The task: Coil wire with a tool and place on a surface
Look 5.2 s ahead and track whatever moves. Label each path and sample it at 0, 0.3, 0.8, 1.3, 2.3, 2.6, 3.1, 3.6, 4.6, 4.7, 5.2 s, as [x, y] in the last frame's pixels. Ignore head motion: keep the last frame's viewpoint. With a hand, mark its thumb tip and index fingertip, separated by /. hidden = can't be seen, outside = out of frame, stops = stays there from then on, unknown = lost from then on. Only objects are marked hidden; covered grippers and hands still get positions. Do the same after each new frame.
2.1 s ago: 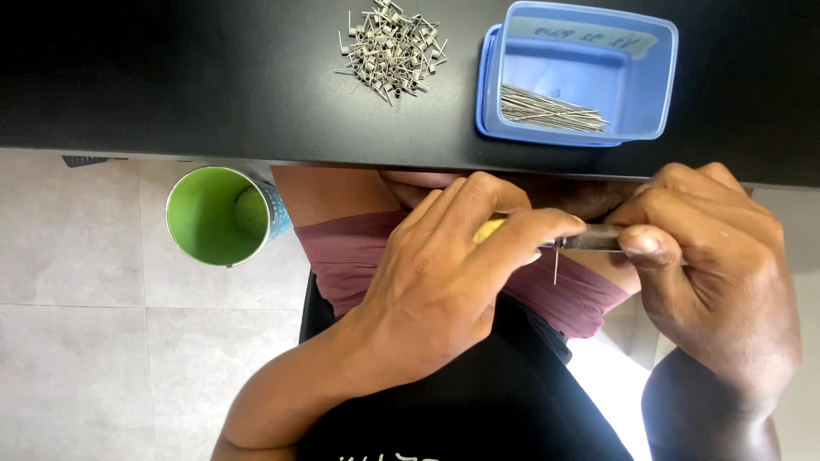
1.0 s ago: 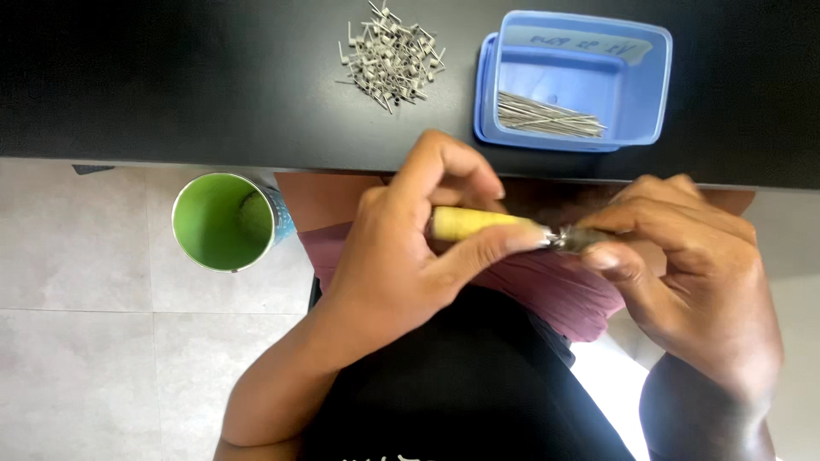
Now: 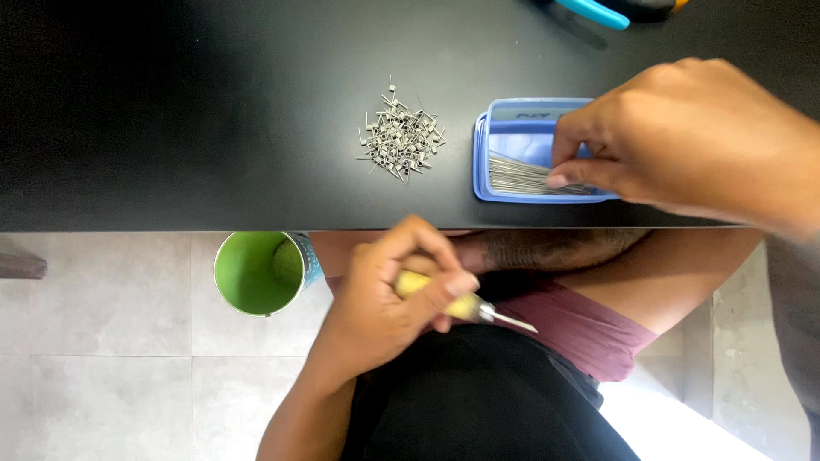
yellow-handled coiling mandrel: [451, 300] [495, 328] [494, 350] [510, 370] [488, 306] [503, 307] [524, 296] [519, 298] [504, 287] [502, 283] [503, 280]
brown cylindrical winding sleeve: [642, 194] [664, 166] hidden hidden [577, 298] [595, 297] [595, 289] stops
thin metal wire: hidden [567, 204] [557, 354] [577, 335] [520, 259] [539, 330] [564, 261] [551, 263] [563, 297] [561, 302] [570, 287]
left hand: [471, 279]/[450, 274] [508, 343]/[523, 326] [527, 365]/[538, 354] [538, 388]/[565, 383] [513, 320]/[527, 286] [531, 317]/[539, 288] [517, 295]/[535, 284] [525, 292]/[528, 280] [520, 285]/[570, 278] [514, 283]/[566, 271] [549, 305]/[510, 265]
right hand: [566, 180]/[576, 166] [587, 221]/[590, 213] [561, 342]/[591, 372] [566, 351]/[593, 379] [582, 327]/[614, 296] [600, 317]/[621, 280] [601, 307]/[619, 274] [609, 313]/[610, 271] [628, 301]/[600, 298] [607, 326]/[605, 223] [601, 301]/[591, 306]

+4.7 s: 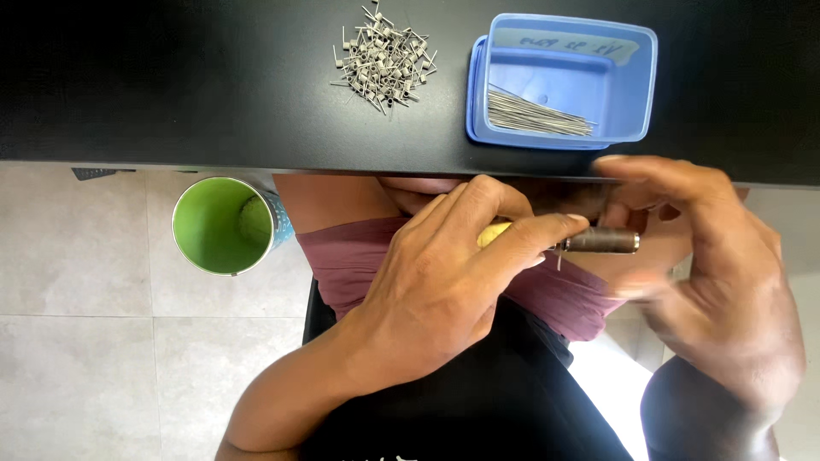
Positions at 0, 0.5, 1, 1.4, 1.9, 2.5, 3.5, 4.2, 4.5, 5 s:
yellow-handled coiling mandrel: [496, 233] [500, 228] [256, 113] [412, 236] [491, 287] [492, 316] [479, 261] [511, 248] [512, 241] [526, 244]
brown cylindrical winding sleeve: [602, 241] [599, 243] [633, 201] [661, 166] [698, 121] hidden [621, 247] [592, 244] [594, 240] [604, 241]
thin metal wire: [560, 255] [573, 238] hidden hidden hidden hidden hidden hidden hidden hidden
thin metal wire: hidden hidden hidden hidden [569, 161] [563, 316] [520, 201] [555, 247] [559, 211] [565, 212]
left hand: [508, 235]/[572, 218] [552, 256]/[508, 211] [303, 42]/[246, 79] [438, 209]/[409, 208] [511, 322]/[531, 291] [534, 345]/[540, 327] [514, 272]/[530, 252] [539, 260]/[543, 233] [527, 250]/[539, 207] [526, 239]/[544, 221]
right hand: [611, 281]/[613, 170] [606, 253]/[588, 262] [615, 115]/[580, 97] [562, 117]/[575, 115] [598, 185]/[598, 173] [589, 306]/[578, 297] [622, 273]/[678, 237] [620, 256]/[621, 251] [597, 263]/[622, 219] [614, 267]/[615, 224]

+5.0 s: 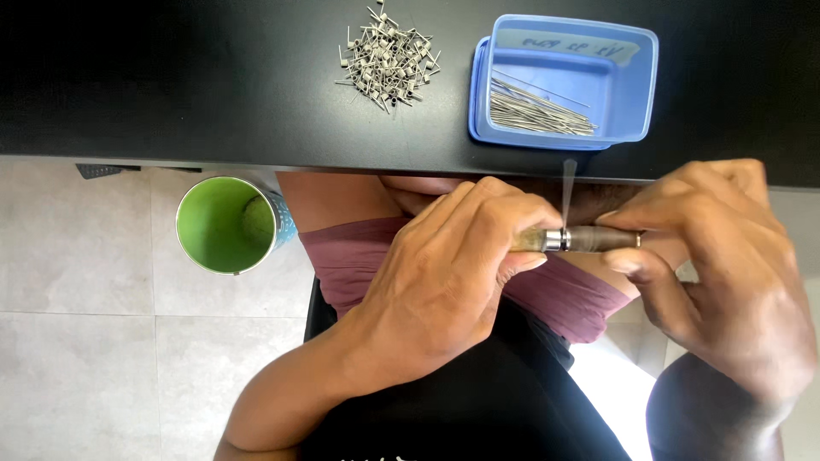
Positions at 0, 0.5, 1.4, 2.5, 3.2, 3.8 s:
yellow-handled coiling mandrel: [528, 239] [540, 239] [538, 232] [353, 175] [483, 273] [497, 296]
brown cylindrical winding sleeve: [605, 238] [606, 238] [607, 231] hidden hidden [671, 63]
thin metal wire: [566, 209] [569, 238] [569, 242] hidden hidden hidden
left hand: [528, 236]/[546, 217] [541, 239]/[566, 218] [542, 231]/[558, 220] [385, 140]/[349, 153] [518, 279]/[506, 270] [519, 334]/[539, 298]
right hand: [614, 264]/[616, 222] [626, 252]/[620, 235] [574, 249]/[608, 220] [561, 124]/[595, 91] [558, 117]/[569, 103] [589, 120]/[592, 108]

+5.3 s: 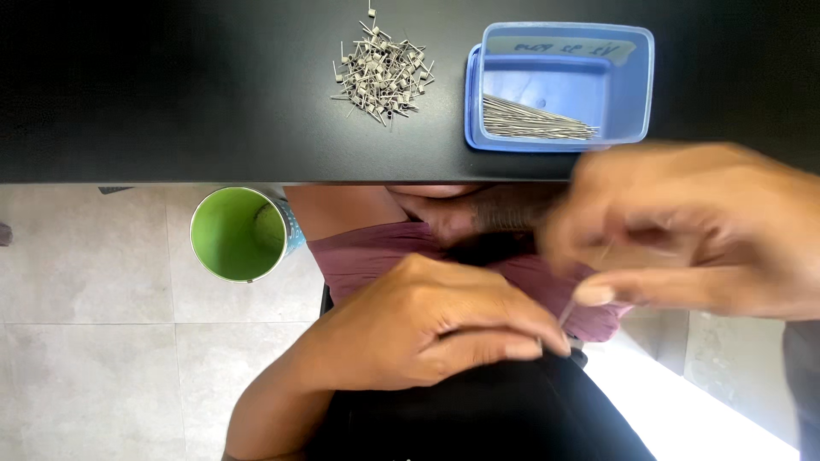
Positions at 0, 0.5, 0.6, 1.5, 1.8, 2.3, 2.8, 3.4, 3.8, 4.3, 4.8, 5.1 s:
yellow-handled coiling mandrel: [512, 333] [476, 265] [475, 267] [529, 254] [498, 241] [495, 236] [495, 234] [535, 249] [452, 216] [283, 149] [451, 266] [488, 286]
brown cylindrical winding sleeve: hidden [628, 254] [623, 251] [601, 249] [606, 249] [607, 242] [612, 239] [609, 244] [603, 240] [638, 198] [680, 147] [709, 111]
thin metal wire: [573, 301] [519, 206] [515, 207] [582, 221] [568, 288] [565, 270] [572, 255] [570, 251] [528, 229] hidden hidden hidden
left hand: [537, 355]/[567, 343] [508, 277]/[527, 258] [507, 280]/[527, 257] [519, 251]/[545, 245] [511, 248]/[576, 238] [524, 238]/[570, 224] [526, 240]/[567, 218] [536, 253]/[557, 237] [505, 208]/[458, 203] [300, 87]/[262, 132] [477, 261]/[468, 252] [508, 314]/[525, 286]
right hand: [584, 304]/[557, 270] [628, 286]/[666, 229] [617, 283]/[671, 234] [579, 284]/[615, 219] [639, 257]/[618, 257] [595, 280]/[615, 208] [613, 253]/[651, 230] [587, 267]/[604, 235] [597, 271]/[598, 230] [577, 103]/[587, 91] [586, 119]/[600, 115] [603, 177]/[614, 167]

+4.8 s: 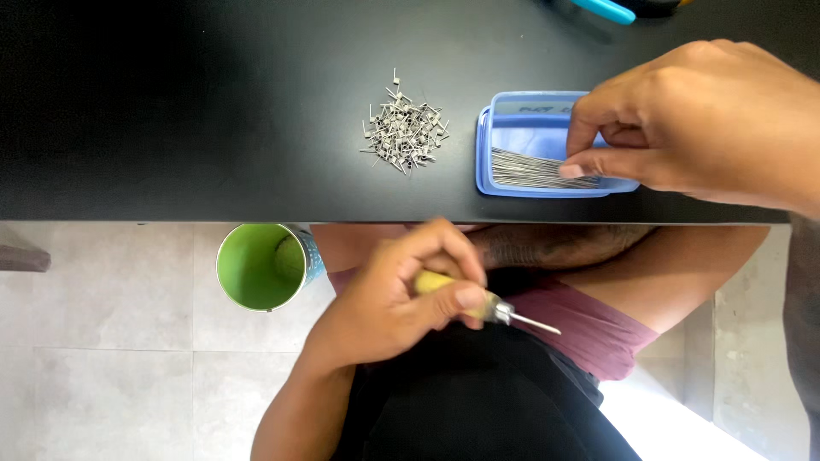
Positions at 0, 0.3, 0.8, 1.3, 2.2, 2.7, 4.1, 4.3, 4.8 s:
yellow-handled coiling mandrel: [459, 295] [490, 313] [494, 357] [492, 360] [487, 304] [513, 297] [499, 279] [535, 283] [499, 274]
brown cylindrical winding sleeve: [655, 195] [676, 166] hidden hidden [598, 300] [592, 287] [599, 282] [603, 277] [602, 275]
thin metal wire: hidden hidden [573, 364] [573, 343] [526, 250] [552, 330] [564, 306] [563, 281] [565, 289]
left hand: [480, 291]/[473, 283] [508, 338]/[523, 313] [536, 375]/[548, 364] [538, 389]/[569, 382] [516, 322]/[538, 292] [526, 300]/[538, 276] [512, 277]/[565, 272] [528, 280]/[554, 264] [534, 279]/[560, 266]
right hand: [579, 167]/[591, 163] [590, 219]/[601, 211] [603, 340]/[582, 330] [611, 345]/[585, 304] [605, 342]/[637, 295] [609, 307]/[614, 281] [625, 294]/[613, 296] [602, 299]/[628, 261] [582, 294]/[608, 257]

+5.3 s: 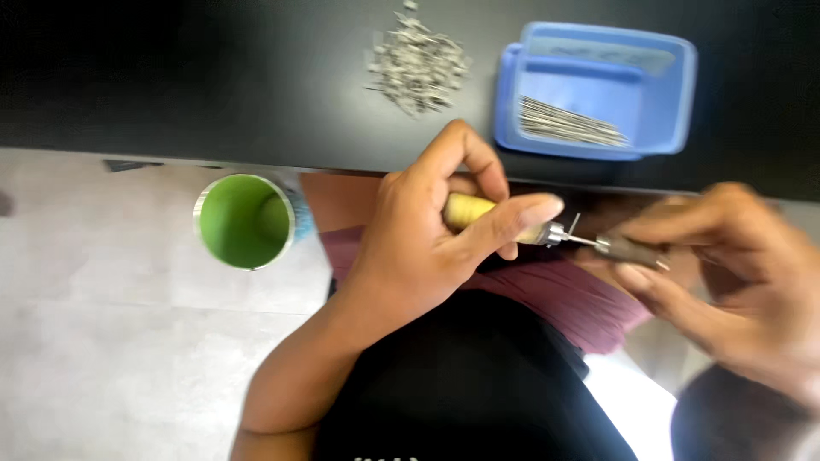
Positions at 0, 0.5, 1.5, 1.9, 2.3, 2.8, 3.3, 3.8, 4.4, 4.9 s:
yellow-handled coiling mandrel: [488, 215] [323, 123] [516, 285] [516, 322] [535, 346] [503, 264] [521, 272] [561, 263] [554, 254] [577, 264]
brown cylindrical winding sleeve: [630, 251] [665, 223] [758, 149] [726, 200] [700, 242] [671, 286] [620, 275] [629, 263] [635, 256] [646, 266]
thin metal wire: hidden hidden [600, 214] [589, 318] [610, 316] [556, 202] [563, 224] [620, 242] [600, 224] [605, 263]
left hand: [548, 208]/[487, 203] [352, 55]/[311, 104] [545, 304]/[562, 290] [555, 344]/[561, 330] [565, 377]/[599, 369] [542, 278]/[564, 267] [555, 299]/[577, 254] [557, 258]/[576, 252] [562, 256]/[577, 238] [571, 266]/[603, 245]
right hand: [622, 281]/[640, 242] [599, 126]/[628, 101] [658, 216]/[661, 220] [604, 305]/[607, 317] [605, 317]/[618, 342] [644, 316]/[636, 254] [623, 292]/[667, 274] [620, 297]/[628, 244] [644, 281]/[659, 237] [667, 288]/[656, 258]

